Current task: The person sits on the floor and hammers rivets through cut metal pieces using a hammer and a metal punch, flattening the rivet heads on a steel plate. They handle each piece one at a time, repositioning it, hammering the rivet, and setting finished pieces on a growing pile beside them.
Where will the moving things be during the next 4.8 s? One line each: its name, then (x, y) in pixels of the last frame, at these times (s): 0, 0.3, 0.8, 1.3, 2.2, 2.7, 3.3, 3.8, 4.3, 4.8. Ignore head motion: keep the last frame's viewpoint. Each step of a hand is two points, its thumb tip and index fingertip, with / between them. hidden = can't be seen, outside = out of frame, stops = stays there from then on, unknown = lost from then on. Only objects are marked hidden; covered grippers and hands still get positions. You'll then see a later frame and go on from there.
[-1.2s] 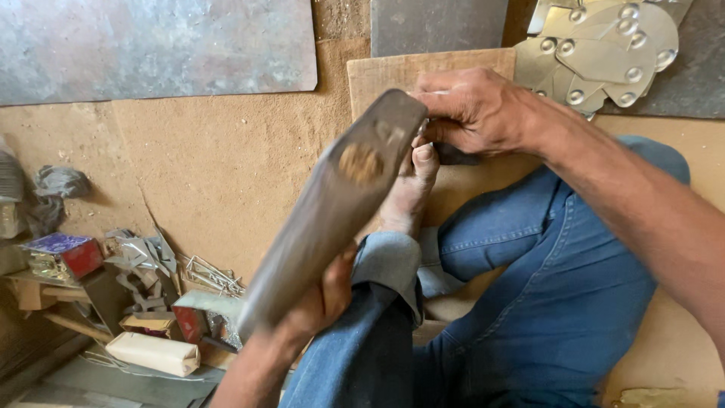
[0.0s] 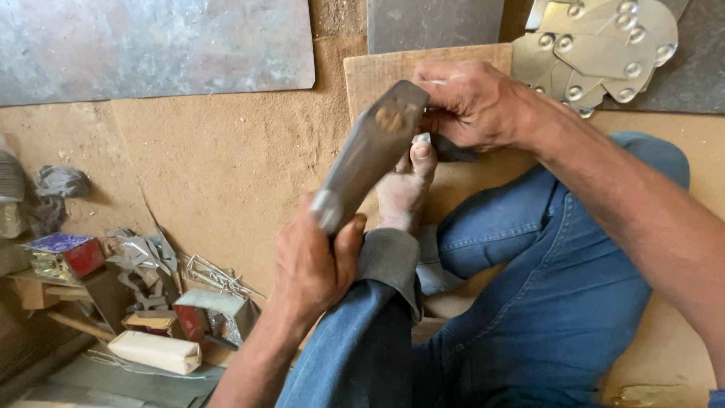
hammer with wooden handle: (360, 164) (350, 182) (361, 161) (355, 151) (355, 162) (325, 202) (336, 186) (336, 184) (340, 192) (340, 194)
metal punch: hidden hidden hidden hidden hidden (452, 95) (450, 87) (431, 87) (471, 83) (538, 76)
triangular metal piece with rivet: hidden hidden hidden (416, 130) (416, 130) (409, 113) (407, 97) (403, 93) (413, 102) (419, 103)
flat wooden block: (402, 73) (402, 73) (402, 73) (402, 73) (402, 73) (402, 73) (421, 70) (428, 62) (439, 77) (426, 74)
left hand: (359, 215)/(343, 192) (358, 213)/(348, 197) (361, 211)/(343, 184) (356, 207)/(340, 184) (358, 202)/(336, 182) (338, 233)/(339, 234) (354, 211)/(343, 212) (359, 204)/(348, 204) (356, 217)/(347, 220) (356, 217)/(350, 219)
right hand: (416, 129)/(401, 114) (415, 125)/(400, 113) (411, 121)/(397, 104) (411, 115)/(398, 99) (410, 103)/(397, 95) (418, 94)/(428, 72) (419, 101)/(433, 84) (427, 133)/(405, 96) (421, 146)/(415, 112) (502, 80)/(504, 79)

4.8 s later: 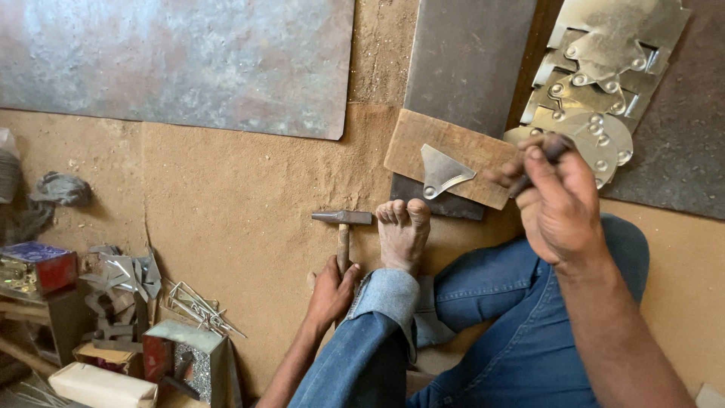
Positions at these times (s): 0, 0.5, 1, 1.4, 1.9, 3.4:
hammer with wooden handle: (343, 240) (334, 238) (369, 292) (389, 258) (393, 211) (403, 241)
metal punch: (539, 165) (430, 176) hidden hidden hidden hidden
triangular metal piece with rivet: (443, 171) (435, 190) hidden hidden hidden hidden
left hand: (356, 264)/(348, 265) (342, 265)/(336, 267) (358, 292)/(352, 260) (375, 274)/(359, 240) (375, 262)/(355, 233) (370, 260)/(356, 233)
right hand: (512, 164)/(512, 163) (426, 175)/(424, 172) (431, 194)/(423, 180) (442, 188)/(421, 173) (441, 179)/(418, 171) (427, 184)/(423, 171)

